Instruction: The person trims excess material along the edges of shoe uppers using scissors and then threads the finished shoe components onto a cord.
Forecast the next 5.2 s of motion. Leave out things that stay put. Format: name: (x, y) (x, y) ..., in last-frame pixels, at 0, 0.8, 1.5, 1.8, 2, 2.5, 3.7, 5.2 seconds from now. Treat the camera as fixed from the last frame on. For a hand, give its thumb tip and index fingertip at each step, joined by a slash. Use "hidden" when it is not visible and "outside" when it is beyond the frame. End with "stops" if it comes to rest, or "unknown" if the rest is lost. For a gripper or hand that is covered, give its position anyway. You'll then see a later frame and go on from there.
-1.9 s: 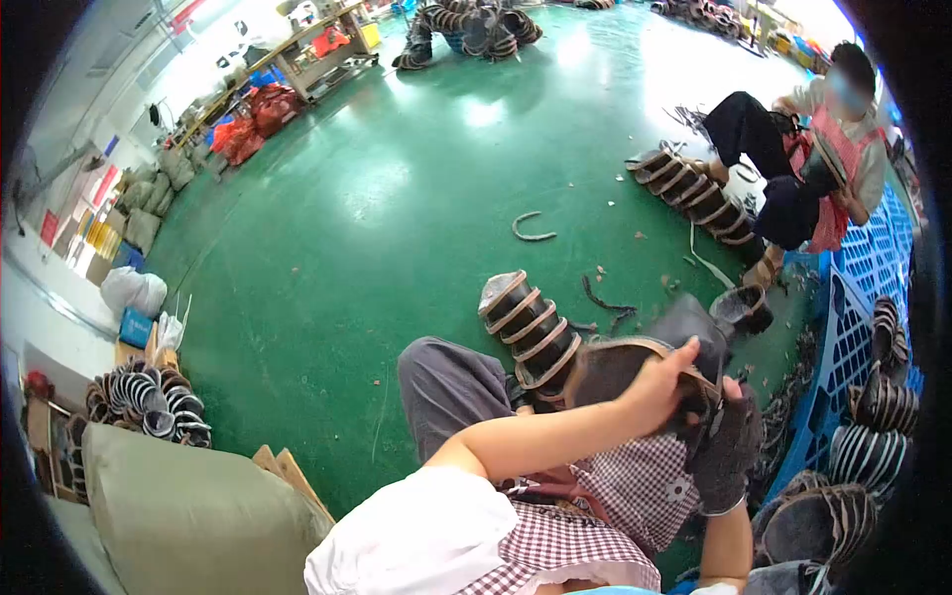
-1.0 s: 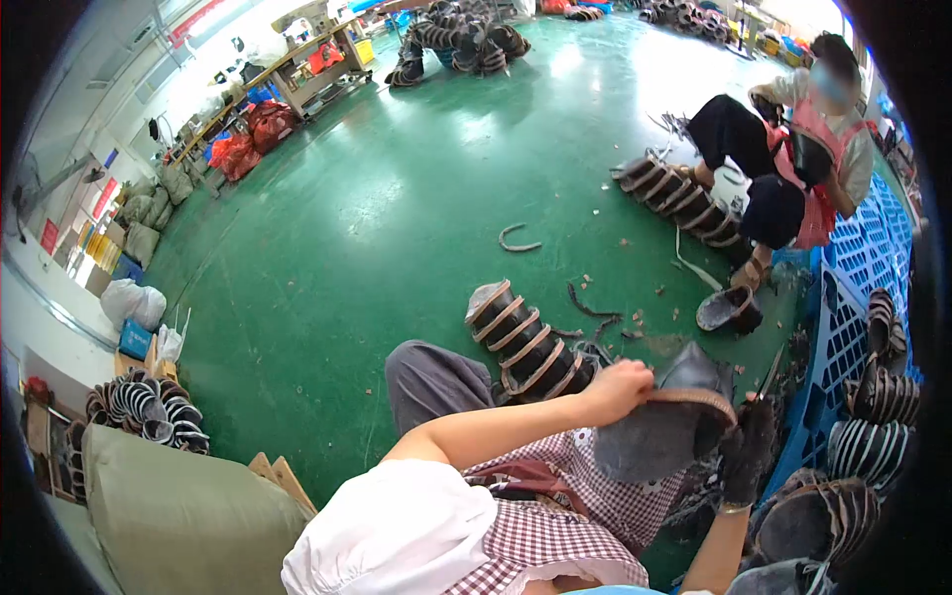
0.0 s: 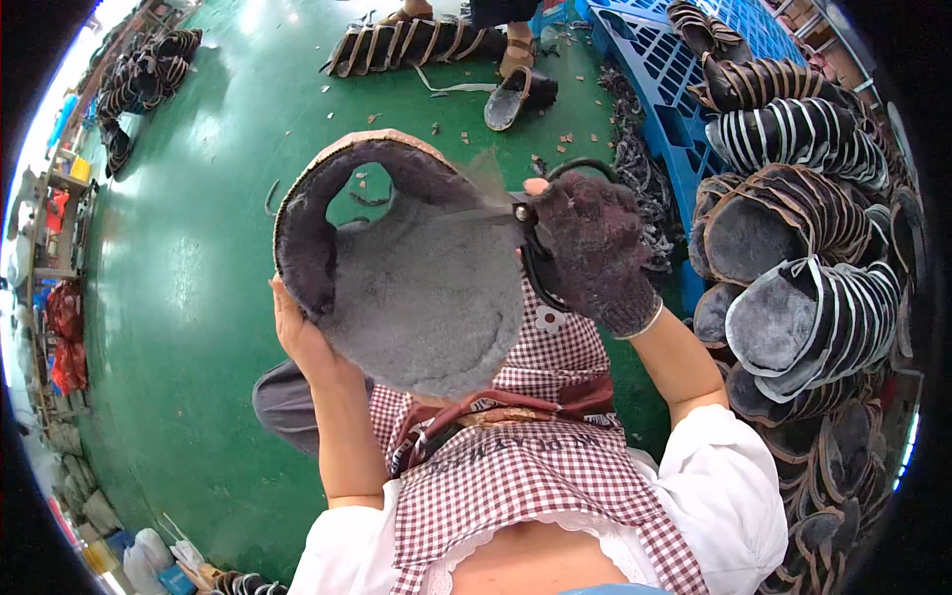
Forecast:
fur-lined black shoe upper: (402, 265) (375, 286) (370, 325) (366, 332) (359, 358) (346, 388) (363, 361) (293, 264)
black-handled scissors: (524, 213) (503, 163) (422, 188) (427, 163) (398, 213) (377, 270) (377, 265) (398, 267)
left hand: (277, 278)/(304, 248) (250, 309)/(278, 273) (250, 313)/(274, 276) (250, 303)/(273, 273) (265, 288)/(291, 288) (295, 272)/(320, 288) (314, 247)/(341, 258) (233, 304)/(233, 261)
right hand: (536, 236)/(540, 189) (532, 203)/(514, 144) (463, 196)/(422, 153) (460, 198)/(432, 149) (427, 191)/(370, 170) (413, 245)/(365, 246) (418, 253)/(377, 238) (428, 292)/(390, 247)

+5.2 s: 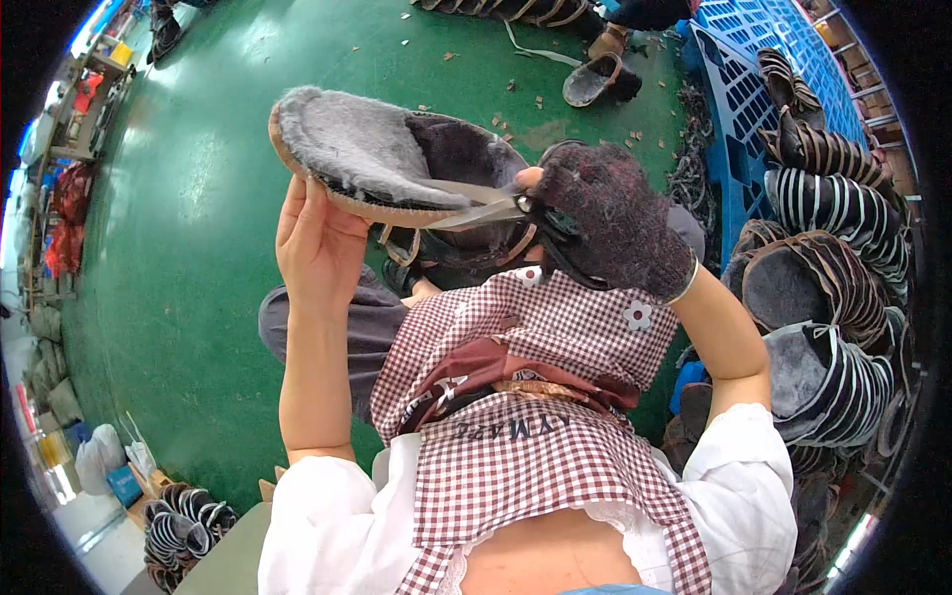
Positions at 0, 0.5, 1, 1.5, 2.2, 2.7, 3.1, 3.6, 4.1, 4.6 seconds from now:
fur-lined black shoe upper: (399, 164) (411, 174) (427, 199) (434, 194) (421, 180) (467, 195) (421, 190) (421, 198) (437, 203) (468, 230)
black-handled scissors: (524, 205) (501, 213) (489, 232) (499, 229) (491, 228) (547, 174) (523, 217) (497, 236) (491, 245) (492, 204)
left hand: (305, 192)/(319, 141) (350, 196)/(375, 164) (363, 170)/(387, 177) (385, 196)/(414, 188) (452, 246)/(455, 238) (416, 255)/(423, 238) (370, 209)/(380, 189) (380, 245)/(390, 210) (402, 253)/(414, 220) (416, 250)/(436, 226)
right hand: (542, 241)/(527, 181) (524, 250)/(516, 197) (511, 269)/(506, 215) (504, 284)/(517, 223) (501, 283)/(511, 224) (526, 206)/(522, 191) (538, 244)/(538, 202) (510, 284)/(514, 225) (509, 294)/(511, 242) (534, 218)/(514, 180)

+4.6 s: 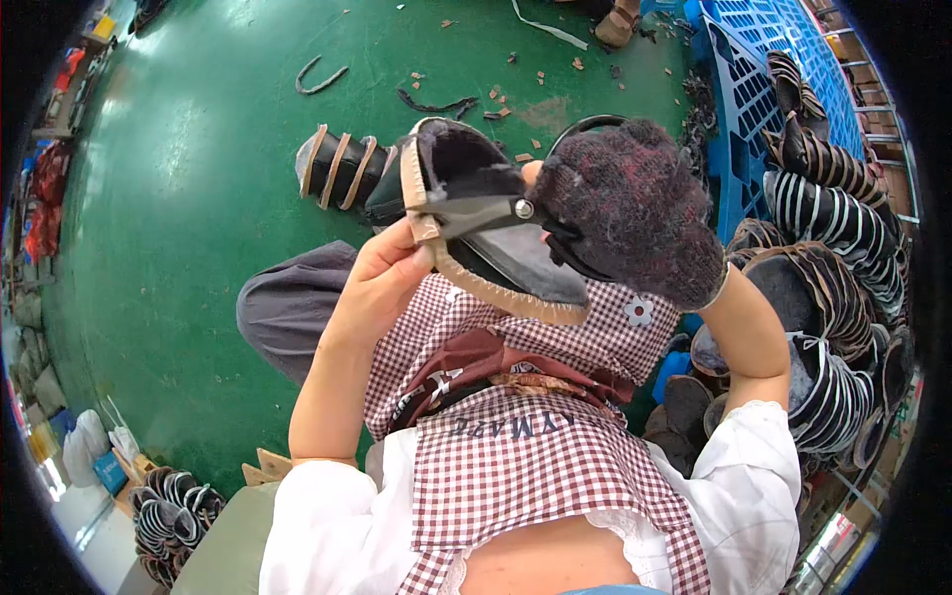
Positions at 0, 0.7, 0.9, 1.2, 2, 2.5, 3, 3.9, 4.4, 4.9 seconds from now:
fur-lined black shoe upper: (483, 231) (463, 167) (430, 149) (245, 124) (299, 150) hidden hidden hidden hidden hidden
black-handled scissors: (524, 210) (532, 87) (501, 76) (536, 134) (512, 88) (594, 119) (591, 142) stops
stack of black shoe uppers with tan trim: (357, 173) (357, 173) (357, 173) (357, 173) (411, 149) (411, 145) (411, 159) (410, 182) (383, 179) (392, 186)
white cord: (540, 25) (540, 25) (540, 25) (540, 25) (485, 43) (488, 98) (565, 133) (568, 62) (541, 37) (530, 15)
left hand: (422, 251)/(445, 223) (347, 187)/(351, 167) (327, 146)/(337, 131) (273, 132)/(267, 135) (299, 158)/(297, 162) (282, 156)/(292, 161) unknown
right hand: (561, 223)/(545, 180) (526, 156)/(513, 111) (503, 117)/(495, 102) (527, 141)/(541, 128) (516, 108)/(519, 106) (566, 142)/(577, 137) (572, 186)/(579, 187) (518, 126)/(514, 115) (500, 106)/(490, 108) (513, 94)/(498, 99)

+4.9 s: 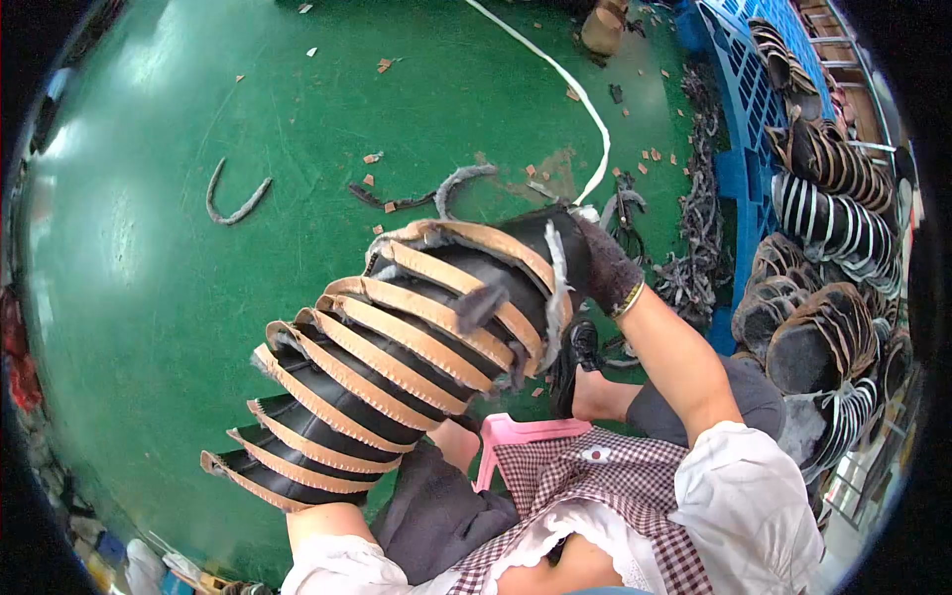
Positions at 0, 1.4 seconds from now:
stack of black shoe uppers with tan trim: (405, 357) (433, 234)
white cord: (580, 92) (441, 80)
right hand: (553, 223)/(526, 225) (350, 341)/(325, 303)

